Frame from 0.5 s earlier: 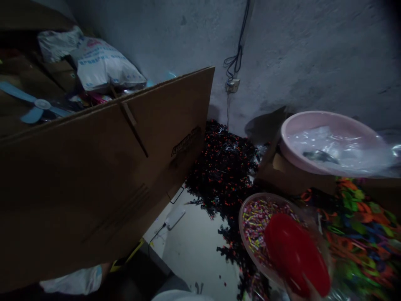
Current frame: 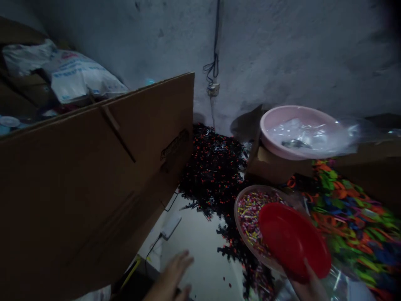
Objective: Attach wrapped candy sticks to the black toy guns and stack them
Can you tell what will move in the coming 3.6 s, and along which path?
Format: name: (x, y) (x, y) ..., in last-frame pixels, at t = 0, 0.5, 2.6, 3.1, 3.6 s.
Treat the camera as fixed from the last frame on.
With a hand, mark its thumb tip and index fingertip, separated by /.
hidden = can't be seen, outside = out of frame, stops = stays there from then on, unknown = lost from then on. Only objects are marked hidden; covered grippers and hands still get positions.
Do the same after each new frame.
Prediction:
red plastic bowl: (293, 240) (299, 251) (226, 150) (222, 151) (226, 171)
left hand: (184, 288)/(188, 264) (208, 262)/(211, 251) unknown
right hand: (301, 256)/(294, 249) (314, 269)/(308, 262) (234, 154)/(231, 143) (228, 156)/(226, 147) (237, 179)/(231, 165)

